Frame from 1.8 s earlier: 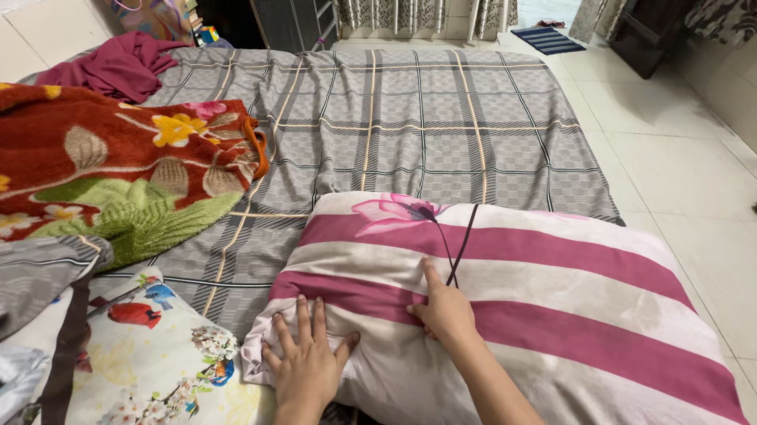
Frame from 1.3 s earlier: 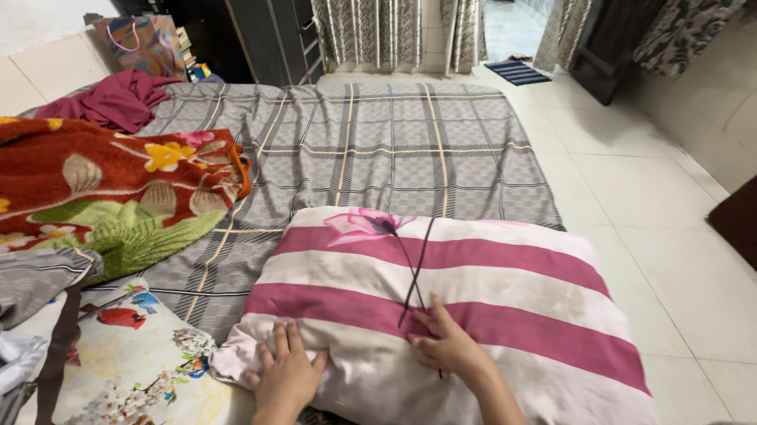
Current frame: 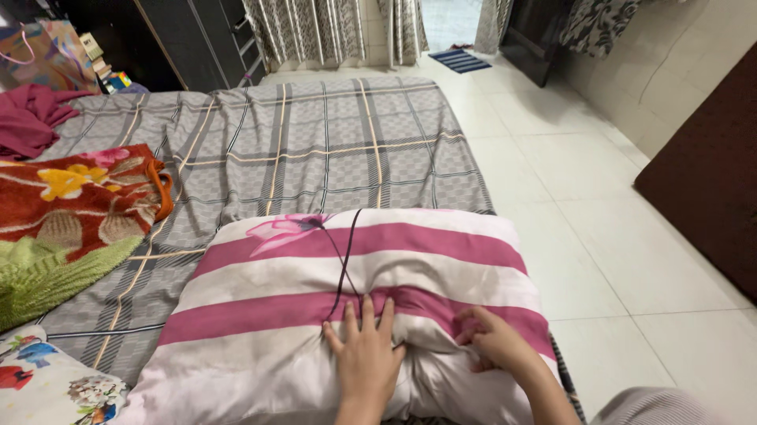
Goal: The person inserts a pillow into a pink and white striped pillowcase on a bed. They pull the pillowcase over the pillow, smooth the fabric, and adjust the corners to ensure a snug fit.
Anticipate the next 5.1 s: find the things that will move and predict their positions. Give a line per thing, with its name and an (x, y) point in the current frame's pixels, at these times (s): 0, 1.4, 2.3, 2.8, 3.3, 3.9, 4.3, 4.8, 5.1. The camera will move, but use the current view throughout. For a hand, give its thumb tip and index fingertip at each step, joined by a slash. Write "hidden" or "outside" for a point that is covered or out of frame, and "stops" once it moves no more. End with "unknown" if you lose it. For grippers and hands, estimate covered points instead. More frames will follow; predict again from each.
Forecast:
pink and white striped pillow: (355, 313) (364, 299) (352, 317) (363, 317) (354, 312) (387, 306) (387, 307) (372, 308) (369, 321)
left hand: (405, 348)/(388, 296) (442, 297)/(414, 250) (367, 365)/(326, 310) (370, 346)/(334, 302) (336, 386)/(327, 350) (285, 378)/(237, 330) (288, 375)/(241, 328) (251, 381)/(237, 345) (223, 389)/(224, 364)
right hand: (479, 346)/(456, 320) (448, 302)/(447, 254) (394, 357)/(415, 307) (399, 353)/(417, 291) (348, 340)/(339, 301) (324, 314)/(320, 312) (328, 315)/(326, 306) (328, 330)/(359, 296) (316, 326)/(352, 280)

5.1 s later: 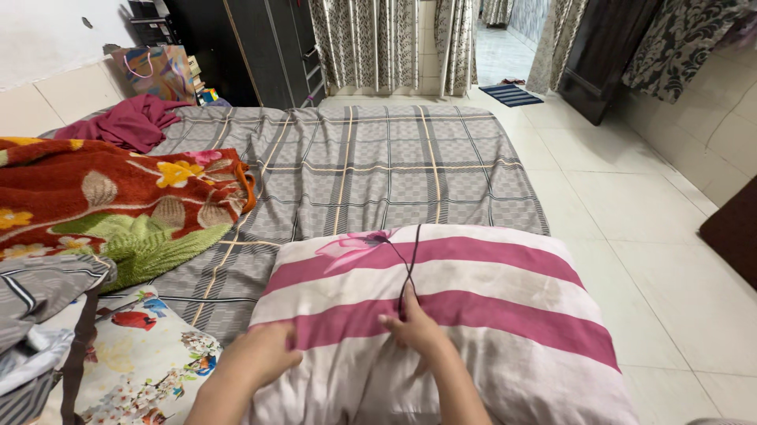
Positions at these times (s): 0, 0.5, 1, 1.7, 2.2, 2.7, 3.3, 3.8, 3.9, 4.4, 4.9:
pink and white striped pillow: (426, 321) (429, 310) (439, 314) (416, 315) (406, 304) (415, 305) (406, 312) (408, 313) (408, 311) (408, 308) (407, 314)
left hand: (297, 357)/(296, 337) (371, 294)/(351, 269) (373, 289)/(353, 266) (373, 312)/(349, 293) (486, 323)/(459, 271) (489, 305)/(457, 267) (482, 343)/(469, 302) (447, 316)/(421, 292) (444, 313)/(429, 294) (465, 341)/(460, 311) (490, 358)/(479, 340)
right hand: (378, 318)/(411, 283) (415, 288)/(406, 243) (414, 284)/(408, 248) (458, 293)/(465, 277) (484, 290)/(501, 241) (481, 284)/(495, 249) (514, 342)/(503, 305) (507, 337)/(504, 295) (503, 334)/(502, 293) (499, 339)/(502, 294) (512, 354)/(517, 315)

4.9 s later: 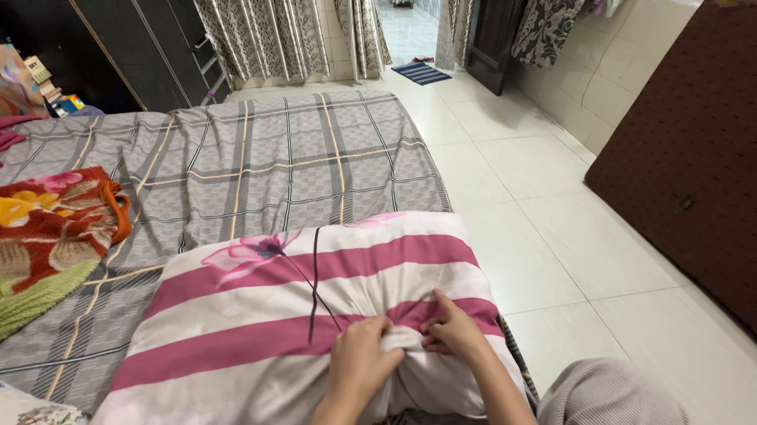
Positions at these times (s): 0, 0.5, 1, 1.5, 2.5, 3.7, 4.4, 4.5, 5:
pink and white striped pillow: (319, 319) (320, 315) (326, 310) (320, 312) (307, 307) (328, 313) (339, 315) (339, 316) (325, 310)
left hand: (398, 347)/(389, 330) (408, 318)/(379, 288) (408, 297)/(378, 269) (406, 357)/(384, 329) (477, 341)/(441, 279) (329, 300)/(293, 275) (333, 307)/(305, 284) (330, 313)/(303, 288) (407, 354)/(410, 326)
right hand: (432, 330)/(435, 291) (431, 326)/(438, 280) (424, 313)/(434, 266) (432, 349)/(449, 296) (459, 318)/(453, 255) (353, 266)/(341, 247) (353, 294)/(351, 269) (357, 288)/(356, 277) (427, 238)/(404, 218)

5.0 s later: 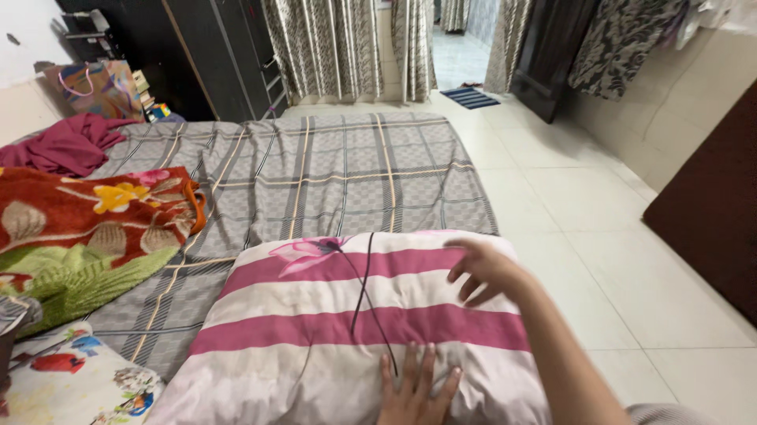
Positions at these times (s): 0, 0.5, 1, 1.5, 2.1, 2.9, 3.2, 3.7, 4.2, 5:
pink and white striped pillow: (367, 328) (375, 331) (397, 334) (401, 333) (395, 354) (402, 332) (404, 333) (392, 338) (396, 334) (410, 323)
left hand: (443, 383)/(449, 353) (449, 375)/(446, 342) (318, 348)/(281, 310) (330, 329)/(291, 298) (304, 403)/(278, 358) (299, 368)/(272, 341) (299, 367)/(272, 336) (241, 376)/(216, 368) (238, 328)/(227, 301) (318, 308)/(308, 288)
right hand: (470, 269)/(448, 247) (463, 254)/(443, 212) (355, 290)/(355, 262) (366, 287)/(358, 263) (372, 353)/(355, 328) (305, 350)/(319, 310) (315, 368)/(305, 329) (311, 371)/(318, 336) (290, 293)/(304, 251) (338, 303)/(336, 285)

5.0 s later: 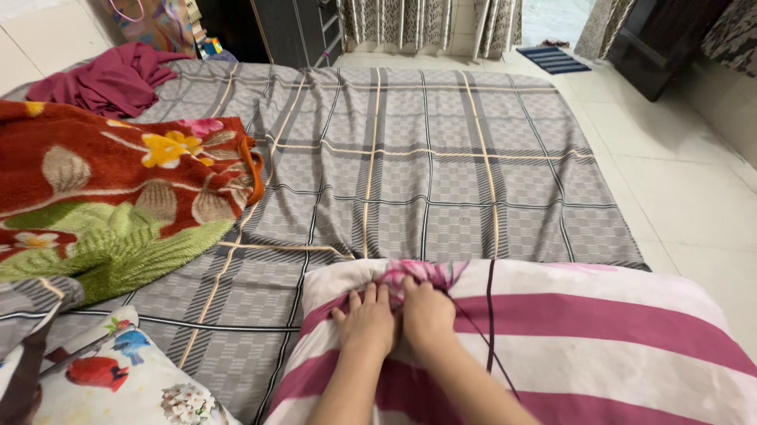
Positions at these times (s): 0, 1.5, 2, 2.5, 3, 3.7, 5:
pink and white striped pillow: (503, 348) (498, 353) (488, 346) (476, 357) (469, 341) (462, 343) (457, 344)
left hand: (392, 311)/(379, 283) (368, 317)/(364, 284) (368, 331)/(356, 320) (544, 371)/(506, 296) (516, 323)/(483, 274) (525, 338)/(483, 301) (545, 388)/(537, 332)
right hand: (412, 304)/(410, 282) (408, 305)/(401, 269) (451, 321)/(465, 287) (551, 282)/(551, 242) (519, 290)/(537, 247) (571, 339)/(576, 301) (558, 347)/(568, 302)

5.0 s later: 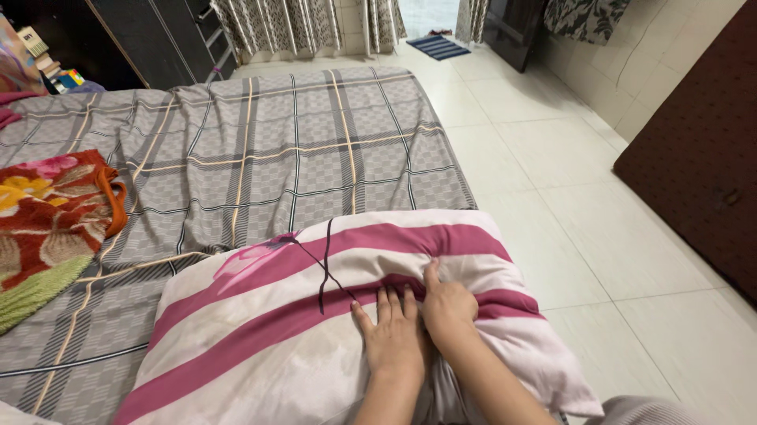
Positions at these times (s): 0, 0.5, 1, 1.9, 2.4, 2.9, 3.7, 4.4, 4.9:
pink and white striped pillow: (343, 316) (337, 316) (336, 315) (341, 327) (353, 338) (366, 321) (341, 314) (319, 307) (336, 321)
left hand: (413, 332)/(404, 287) (439, 375)/(408, 327) (507, 365)/(462, 286) (454, 371)/(449, 323) (311, 370)/(287, 336) (313, 333)/(291, 314) (351, 345)/(361, 292) (307, 135)/(310, 71) (239, 317)/(172, 285)
right hand: (433, 296)/(437, 256) (476, 331)/(474, 306) (483, 283)/(496, 242) (459, 342)/(458, 307) (367, 331)/(380, 274) (371, 304)/(374, 258) (504, 212)/(490, 187) (549, 52)/outside (357, 263)/(365, 211)

